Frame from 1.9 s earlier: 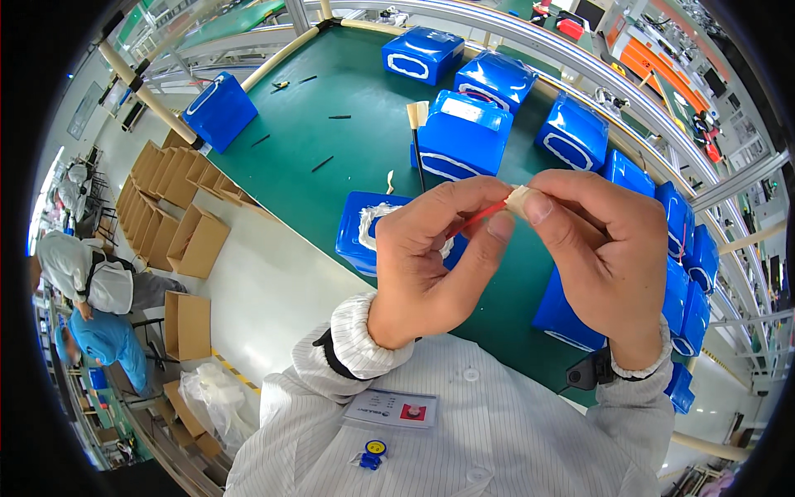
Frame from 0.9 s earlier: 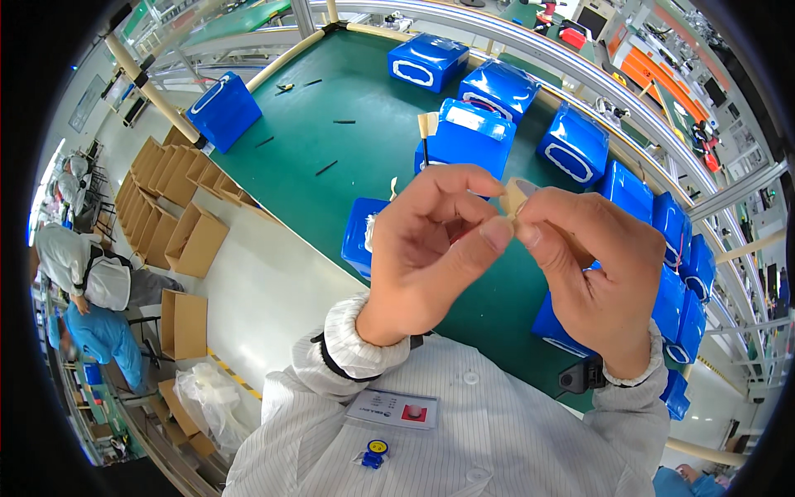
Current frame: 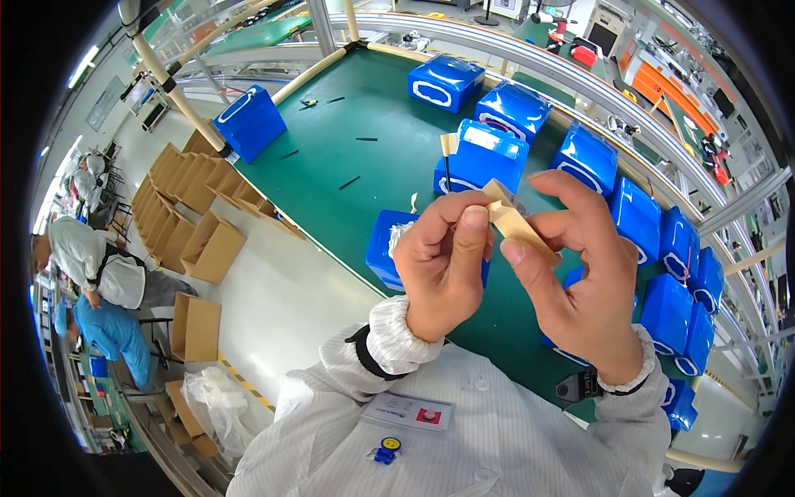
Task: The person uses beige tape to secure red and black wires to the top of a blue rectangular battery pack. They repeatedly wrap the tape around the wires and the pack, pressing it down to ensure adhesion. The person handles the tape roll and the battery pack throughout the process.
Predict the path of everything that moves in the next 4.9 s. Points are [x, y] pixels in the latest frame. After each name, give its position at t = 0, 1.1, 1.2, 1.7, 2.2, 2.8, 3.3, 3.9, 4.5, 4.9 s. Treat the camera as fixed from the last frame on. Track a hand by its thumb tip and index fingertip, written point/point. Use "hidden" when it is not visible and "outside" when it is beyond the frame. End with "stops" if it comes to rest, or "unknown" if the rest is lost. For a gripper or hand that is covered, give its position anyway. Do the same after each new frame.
beige masking tape roll: [523, 226] [544, 213] [541, 210] [529, 212] [539, 255] [570, 238] [560, 214] [554, 145] [512, 240] [493, 299]
red battery wire: [492, 209] [497, 217] [498, 213] [478, 230] [486, 224] [479, 229] [480, 214] [514, 271] [510, 252] [507, 243]
left hand: [479, 213]/[484, 203] [481, 218]/[485, 217] [483, 222]/[481, 213] [488, 236]/[480, 215] [475, 227]/[479, 219] [468, 234]/[475, 228] [470, 224]/[478, 211] [511, 281]/[507, 268] [525, 277]/[542, 255] [524, 261]/[542, 230]
right hand: [515, 241]/[535, 184] [504, 254]/[545, 203] [504, 252]/[542, 202] [499, 260]/[534, 209] [518, 322]/[539, 289] [539, 287]/[564, 277] [524, 263]/[547, 250] [551, 206]/[558, 188] [539, 228]/[534, 207] [551, 256]/[533, 252]

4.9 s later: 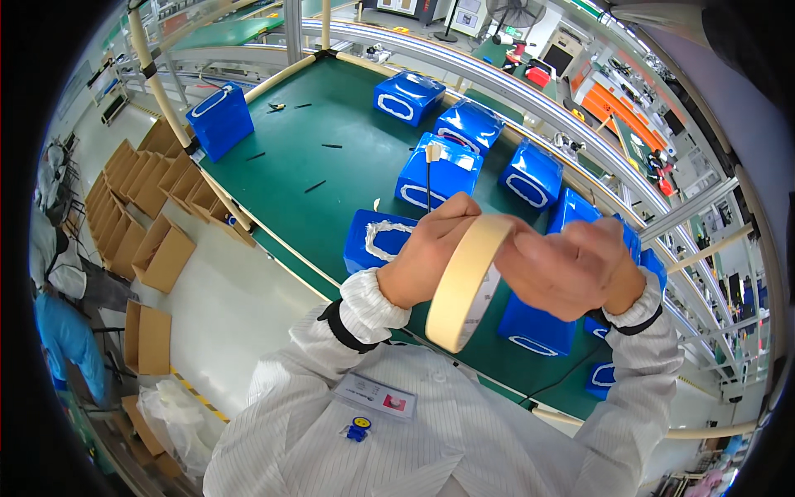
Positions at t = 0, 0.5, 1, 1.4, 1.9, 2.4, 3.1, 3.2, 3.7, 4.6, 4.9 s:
beige masking tape roll: [470, 281] [465, 272] [507, 286] [494, 280] [507, 246] [506, 183] [441, 227] [441, 228] [437, 257] [492, 273] [500, 261]
red battery wire: [476, 237] [473, 227] [476, 220] [457, 209] [458, 208] [482, 241] [475, 223] [475, 221] [470, 210] [445, 197] [448, 202]
left hand: [488, 255]/[505, 227] [474, 232]/[476, 203] [474, 224]/[474, 204] [455, 212]/[455, 199] [451, 212]/[452, 211] [474, 242]/[477, 256] [486, 260]/[488, 250] [483, 254]/[483, 243] [466, 223]/[461, 223] [439, 200]/[452, 206] [439, 202]/[452, 215]
right hand: [516, 244]/[503, 241] [452, 308]/[463, 292] [478, 325]/[491, 318] [482, 318]/[493, 314] [490, 286]/[506, 281] [502, 234]/[507, 213] [465, 272]/[423, 263] [464, 301]/[432, 270] [448, 320]/[450, 294] [494, 333]/[516, 299] [505, 318]/[527, 280]

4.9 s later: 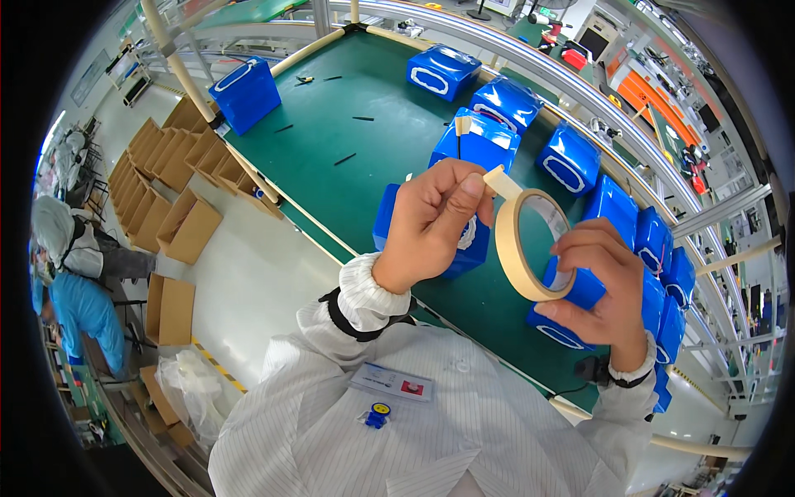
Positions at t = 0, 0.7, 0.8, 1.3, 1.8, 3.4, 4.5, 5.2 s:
beige masking tape roll: [535, 246] [548, 198] [546, 192] [506, 187] [484, 181] [543, 232] stops
red battery wire: [484, 179] [515, 238] [518, 247] [533, 253] hidden [486, 169] [458, 223] [463, 226]
left hand: [475, 179]/[488, 194] [508, 236]/[505, 254] [512, 245]/[507, 262] [525, 262]/[528, 259] [524, 230]/[523, 208] [474, 170]/[491, 163] [454, 157]/[470, 184] [467, 180]/[469, 181]
right hand: [536, 308]/[562, 269] [574, 214]/[569, 198] [574, 197]/[565, 182] [537, 212]/[497, 201] [487, 250]/[475, 207] [563, 276]/[572, 251] [568, 273]/[576, 253] [570, 270]/[576, 249]

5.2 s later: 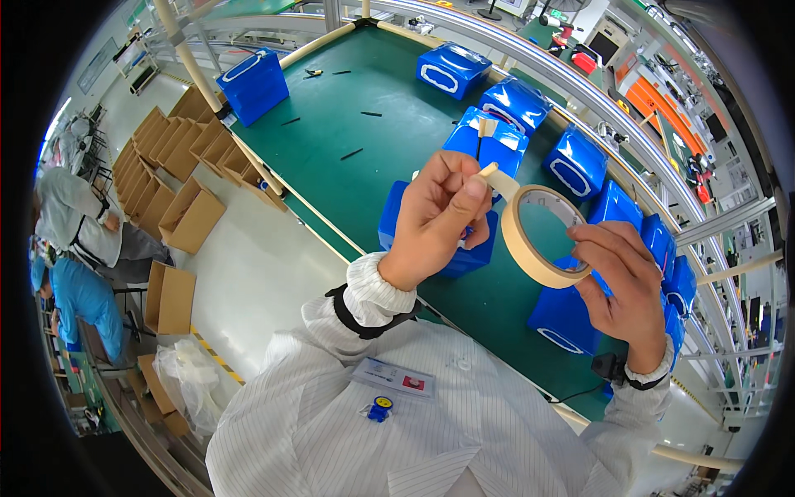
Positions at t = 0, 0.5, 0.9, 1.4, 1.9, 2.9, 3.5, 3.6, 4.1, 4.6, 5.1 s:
beige masking tape roll: [547, 236] [564, 222] [552, 207] [538, 204] [485, 241] [548, 256] [549, 246] [543, 244] [523, 248] [498, 254] [510, 242]
red battery wire: [470, 226] [502, 216] [519, 260] hidden hidden [481, 170] [487, 174] [487, 171] [490, 182] [479, 176] [511, 199]
left hand: [475, 180]/[478, 181] [489, 212]/[493, 239] [516, 262]/[502, 279] [523, 271]/[521, 277] [518, 257]/[529, 227] [484, 177]/[491, 174] [476, 175]/[498, 188] [475, 171]/[496, 185] [479, 178]/[483, 183] [467, 157]/[488, 177] [504, 194]/[504, 207]
right hand: [574, 274]/[581, 253] [601, 236]/[595, 231] [584, 205]/[576, 192] [542, 215]/[522, 187] [501, 284]/[501, 262] [558, 297]/[582, 283] [570, 263]/[577, 256] [567, 265]/[570, 259] [553, 269]/[555, 262] [521, 301]/[524, 285] [516, 234]/[530, 200]

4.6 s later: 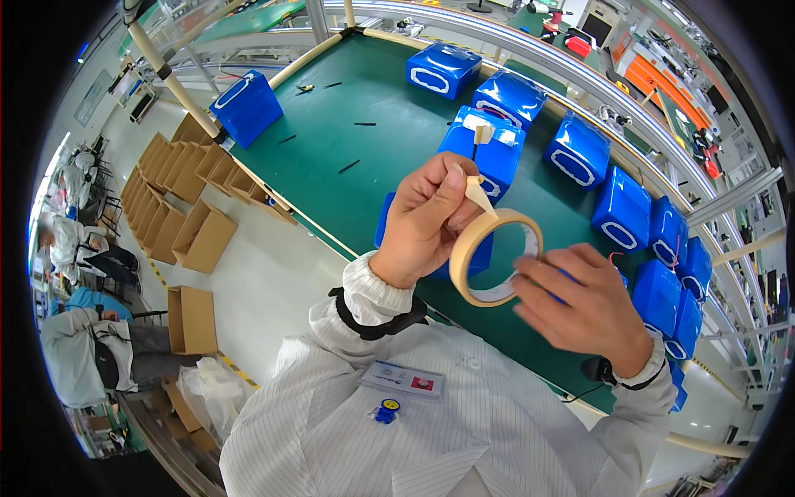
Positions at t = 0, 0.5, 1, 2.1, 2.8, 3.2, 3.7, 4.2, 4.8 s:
beige masking tape roll: [497, 257] [502, 248] [505, 257] [491, 190] [498, 259] hidden hidden hidden hidden
red battery wire: [466, 181] [500, 202] [514, 216] [461, 230] [466, 234] [496, 226] [501, 222] [487, 225] [506, 206]
left hand: [451, 164]/[475, 181] [492, 198]/[495, 211] [504, 218]/[509, 221] [468, 189]/[482, 181] [472, 203]/[476, 190] [501, 236]/[498, 195] [500, 216]/[516, 194] [507, 214]/[514, 196] [493, 212]/[512, 194]
right hand: [524, 303]/[526, 287] [509, 238]/[519, 202] [534, 236]/[539, 218] [498, 245]/[524, 187] [491, 227]/[489, 204] [524, 220]/[534, 218] [543, 218]/[552, 213] [542, 229]/[550, 219] [542, 230]/[550, 220]

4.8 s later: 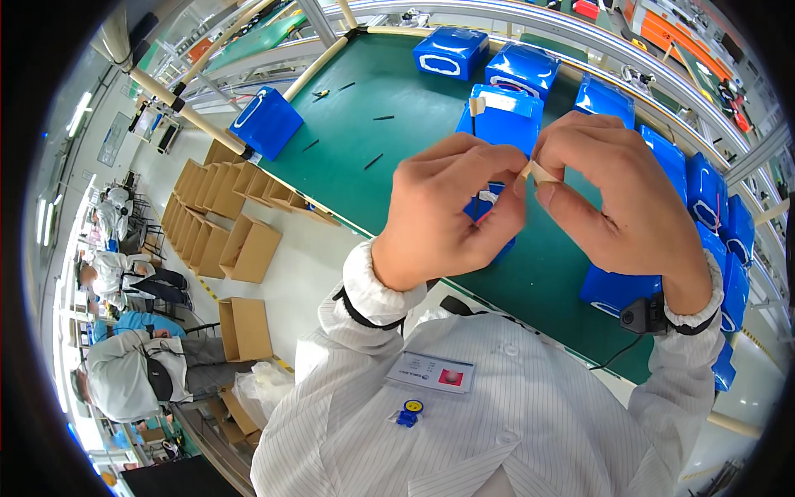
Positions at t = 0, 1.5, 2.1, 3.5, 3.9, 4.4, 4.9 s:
beige masking tape roll: hidden [586, 244] [559, 245] [553, 243] [557, 248] [553, 246] hidden
red battery wire: [517, 178] [521, 189] [512, 171] [509, 198] [520, 203] [504, 195] hidden
left hand: [504, 186]/[520, 163] [531, 192]/[525, 171] [512, 181]/[509, 169] [520, 194]/[522, 176] [518, 200]/[522, 185] [515, 194]/[516, 180] [517, 207]/[525, 200]
right hand: [561, 199]/[566, 187] [565, 190]/[574, 189] [551, 197]/[561, 186] [550, 193]/[551, 185] [550, 204]/[550, 195] [541, 198]/[544, 189] [549, 217]/[551, 213]

